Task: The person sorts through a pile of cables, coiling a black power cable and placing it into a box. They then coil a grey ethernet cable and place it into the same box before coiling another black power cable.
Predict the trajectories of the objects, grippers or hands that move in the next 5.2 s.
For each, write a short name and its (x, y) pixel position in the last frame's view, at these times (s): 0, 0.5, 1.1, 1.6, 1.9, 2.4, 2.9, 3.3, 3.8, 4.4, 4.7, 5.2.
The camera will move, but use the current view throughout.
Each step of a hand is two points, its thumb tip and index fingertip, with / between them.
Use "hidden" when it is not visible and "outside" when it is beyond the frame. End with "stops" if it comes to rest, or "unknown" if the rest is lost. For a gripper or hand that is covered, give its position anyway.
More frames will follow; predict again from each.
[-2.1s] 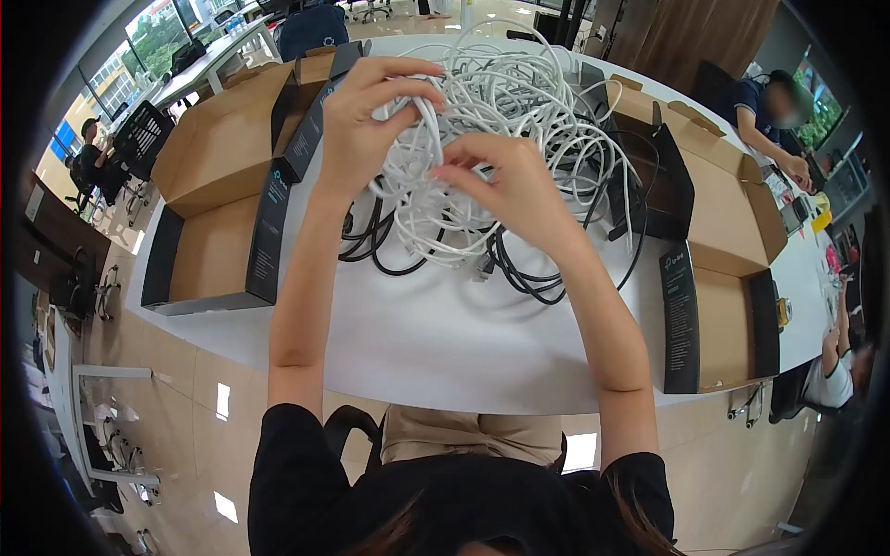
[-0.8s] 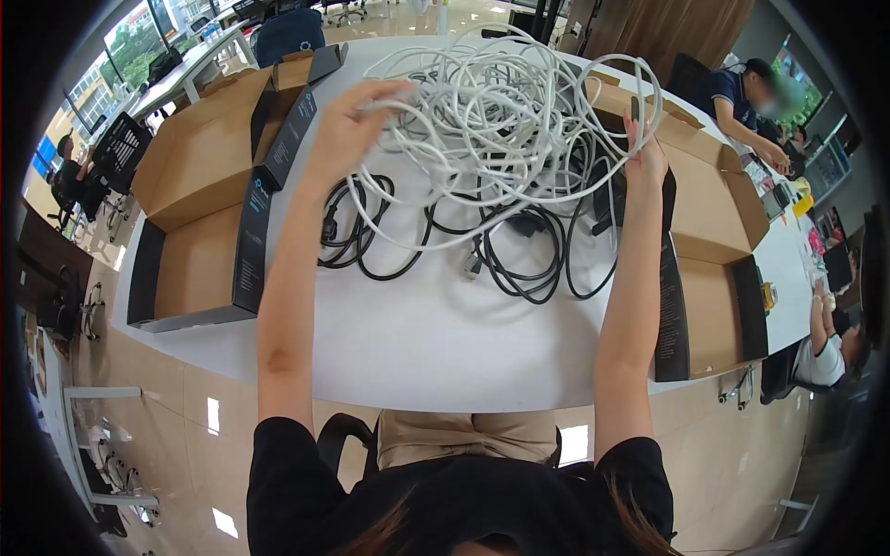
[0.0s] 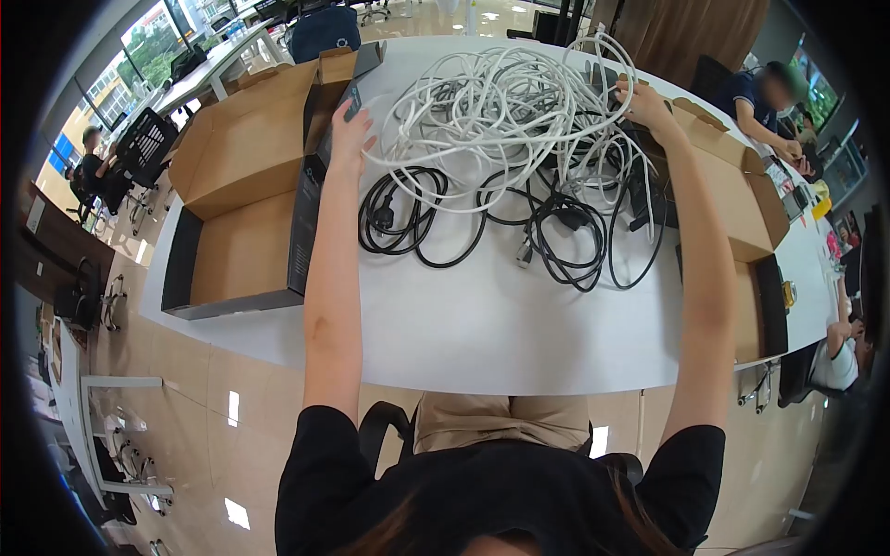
tangled bundle of white cables: (501, 118) (543, 143) (543, 143) (543, 143) (543, 143) (543, 143) (543, 143) (534, 140) (539, 203) (565, 216) (491, 113) (485, 114)
black power cable: (414, 218) (414, 218) (462, 235) (477, 207) (445, 134) (550, 46) (508, 83) (487, 79) (469, 86) (507, 83) (462, 25) (430, 75)
left hand: (360, 116)/(345, 104) (469, 225)/(471, 209) (440, 262)/(428, 224) (426, 165)/(440, 158) (269, 83)/(283, 81) (269, 23)/(279, 18) (445, 70)/(428, 36) (496, 200)/(504, 101) (457, 170)/(455, 148) (347, 80)/(362, 75) (317, 49)/(336, 41) (369, 77)/(389, 65)
right hand: (614, 94)/(612, 87) (648, 178)/(642, 163) (532, 251)/(503, 209) (537, 203)/(541, 194) (619, 178)/(617, 171) (777, 90)/(773, 85) (579, 55)/(578, 50) (538, 87)/(549, 90) (525, 99)/(521, 118) (622, 110)/(616, 84) (570, 230)/(577, 123) (550, 131)/(553, 128)

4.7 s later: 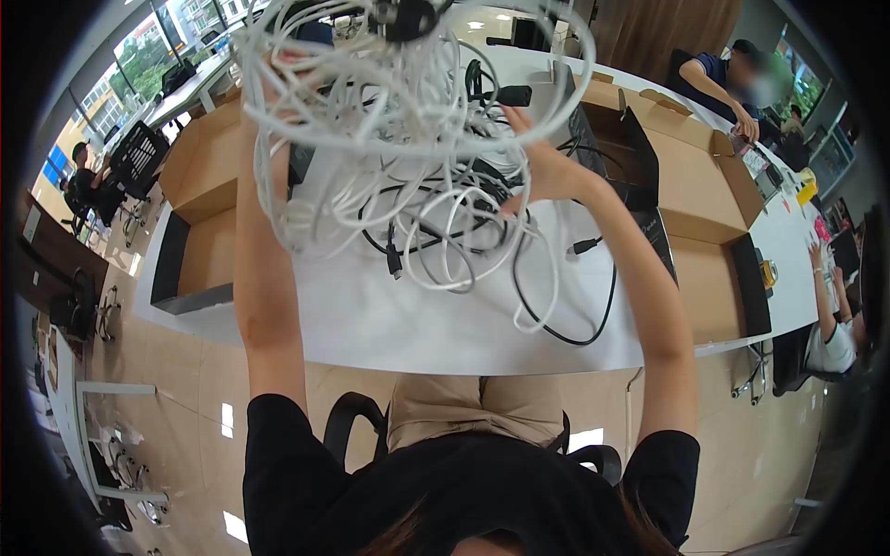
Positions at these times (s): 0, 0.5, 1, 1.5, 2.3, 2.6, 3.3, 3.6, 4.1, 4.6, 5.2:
tangled bundle of white cables: (396, 104) (371, 102) (383, 108) (414, 121) (422, 143) (433, 148) (433, 136) stops
black power cable: (403, 35) (377, 82) (353, 130) (335, 177) (335, 166) (335, 167) (340, 188) (343, 198) (348, 215) stops
black power cable: hidden hidden hidden hidden hidden hidden hidden hidden (538, 101) (534, 80) (662, 77)
left hand: (275, 67)/(290, 59) (314, 88)/(331, 76) (359, 120)/(375, 109) (435, 149)/(451, 148) (412, 166)/(420, 170) (391, 178)/(397, 182) (364, 216)/(346, 176) (393, 212)/(398, 178) (313, 366)/(318, 378) (414, 103)/(439, 94) (542, 191)/(540, 106)
right hand: (506, 211)/(507, 110) (486, 121)/(491, 119) (522, 47)/(527, 38) (510, 43)/(510, 37) (570, 107)/(561, 64) (424, 286)/(381, 214) (394, 205)/(374, 170) (407, 187)/(396, 156) (580, 99)/(575, 87) (543, 89)/(547, 84) (756, 109)/(753, 83)

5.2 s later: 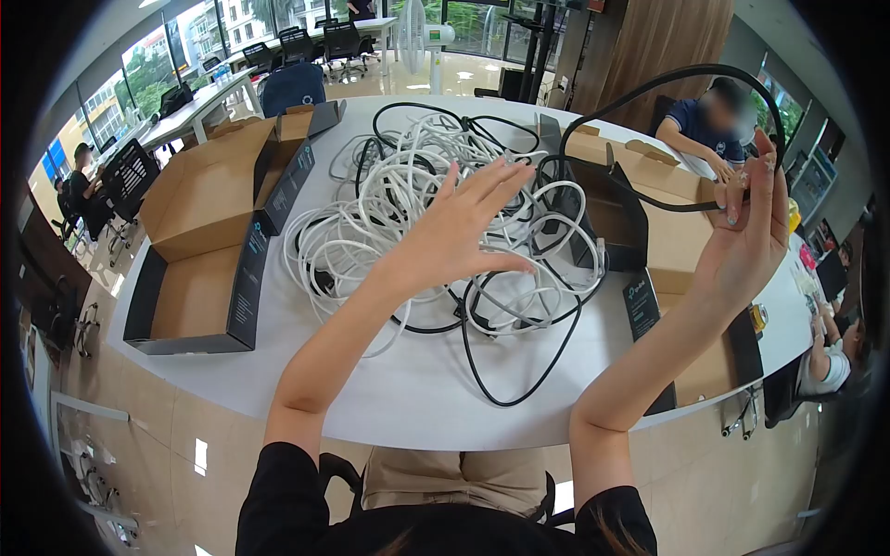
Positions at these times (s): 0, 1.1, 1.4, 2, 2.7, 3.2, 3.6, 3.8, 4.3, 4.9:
black power cable: (667, 139) (710, 243) (689, 189) (449, 114) (630, 147) (750, 225) (777, 268) (778, 278) (762, 261) (677, 179)
left hand: (528, 266)/(530, 171) (538, 253)/(541, 228) (499, 184)/(498, 179) (266, 100)/(260, 88) (561, 300)/(560, 178) (545, 289)/(543, 226) (619, 269)/(603, 242) (589, 162)/(569, 149) (525, 33)/(522, 56) (268, 211)/(258, 265)
right hand: (766, 169)/(762, 138) (850, 330)/(858, 265) (840, 274)/(828, 207) (547, 168)/(542, 158) (652, 134)/(644, 110) (815, 245)/(809, 223) (835, 284)/(836, 258) (845, 324)/(843, 322) (828, 265)/(830, 232) (762, 189)/(760, 164)

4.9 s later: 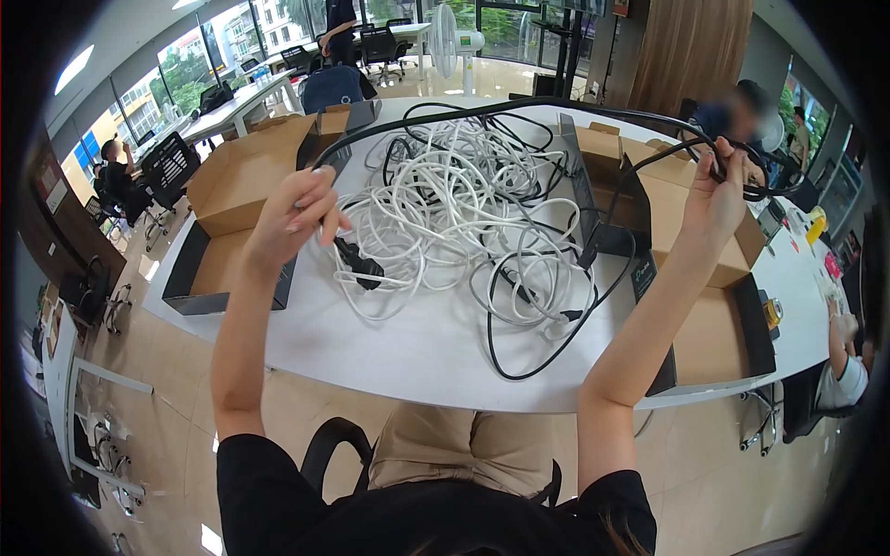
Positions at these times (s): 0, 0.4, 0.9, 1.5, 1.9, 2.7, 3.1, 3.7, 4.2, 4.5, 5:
black power cable: (612, 125) (550, 115) (537, 82) (544, 146) (586, 162) (459, 130) (424, 133) (405, 191) (459, 188) (469, 198) (457, 222)
left hand: (312, 163)/(301, 202) (209, 252)/(268, 127) (240, 107)/(239, 56) (430, 106)/(444, 94) (503, 171)/(521, 180) (362, 121)/(380, 130) (317, 108)/(316, 102) (275, 107)/(289, 99) (355, 98)/(366, 86) (426, 115)/(430, 100) (388, 101)/(417, 85)
right hand: (741, 153)/(738, 132) (719, 151)/(716, 133) (704, 116)/(684, 96) (567, 137)/(546, 147) (654, 108)/(623, 96) (590, 99)/(582, 94) (551, 116)/(574, 93) (591, 213)/(575, 187) (778, 203)/(751, 145) (778, 179)/(762, 175) (808, 206)/(798, 213)

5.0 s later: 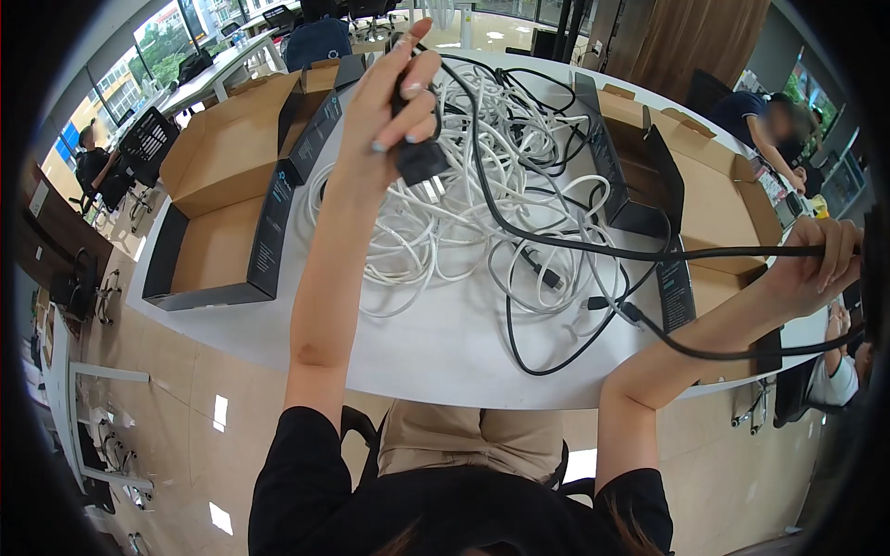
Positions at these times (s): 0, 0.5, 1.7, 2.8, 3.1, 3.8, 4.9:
black power cable: (508, 222) (550, 234) (558, 205) (416, 94) (446, 85) (557, 220) (362, 74)
left hand: (400, 46)/(442, 27) (528, 134)/(553, 94) (385, 253)/(523, 253) (461, 84)/outside (499, 100)/outside (551, 293)/(563, 265) (185, 77)/(196, 96)

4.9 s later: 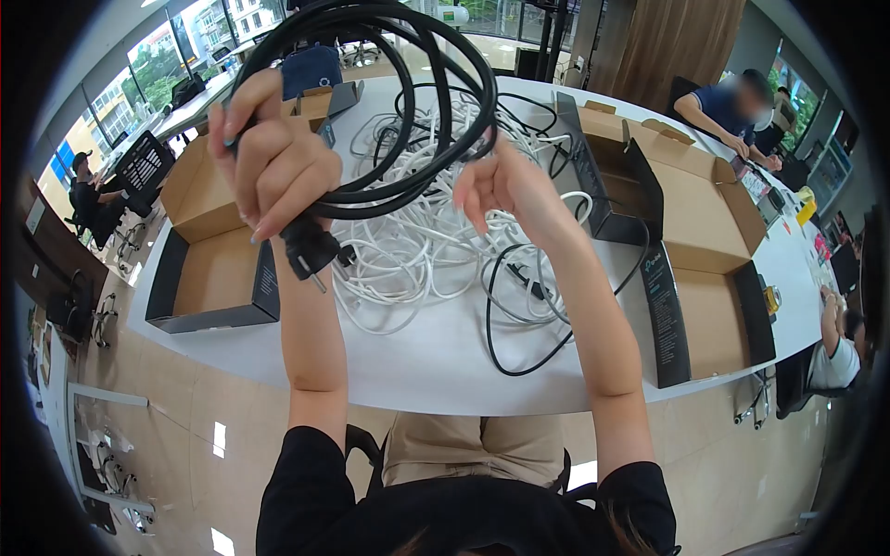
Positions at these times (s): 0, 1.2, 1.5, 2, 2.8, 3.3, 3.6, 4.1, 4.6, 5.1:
black power cable: (369, 118) (403, 101) (511, 98) (577, 108) (616, 189) (616, 186) (605, 181) hidden hidden hidden
grey ethernet cable: (528, 285) (528, 285) (528, 285) (528, 285) (528, 285) (528, 285) (528, 285) (528, 285) (612, 183) (657, 190)
left hand: (214, 113)/(227, 131) (323, 111)/(387, 111) (483, 129)/(504, 143) (539, 178)/(536, 161) (528, 200)/(530, 190) (372, 511)/(381, 539) (251, 457)/(256, 472) (423, 207)/(442, 213) (478, 203)/(482, 176) (497, 200)/(495, 176)
right hand: (497, 126)/(460, 202) (419, 188)/(425, 136) (540, 116)/(547, 86) (612, 110)/(599, 116) (629, 171)/(631, 176) (624, 165)/(628, 170) (598, 138)/(597, 137) (547, 161)/(546, 173) (666, 116)/(650, 113) (768, 155)/(754, 138)

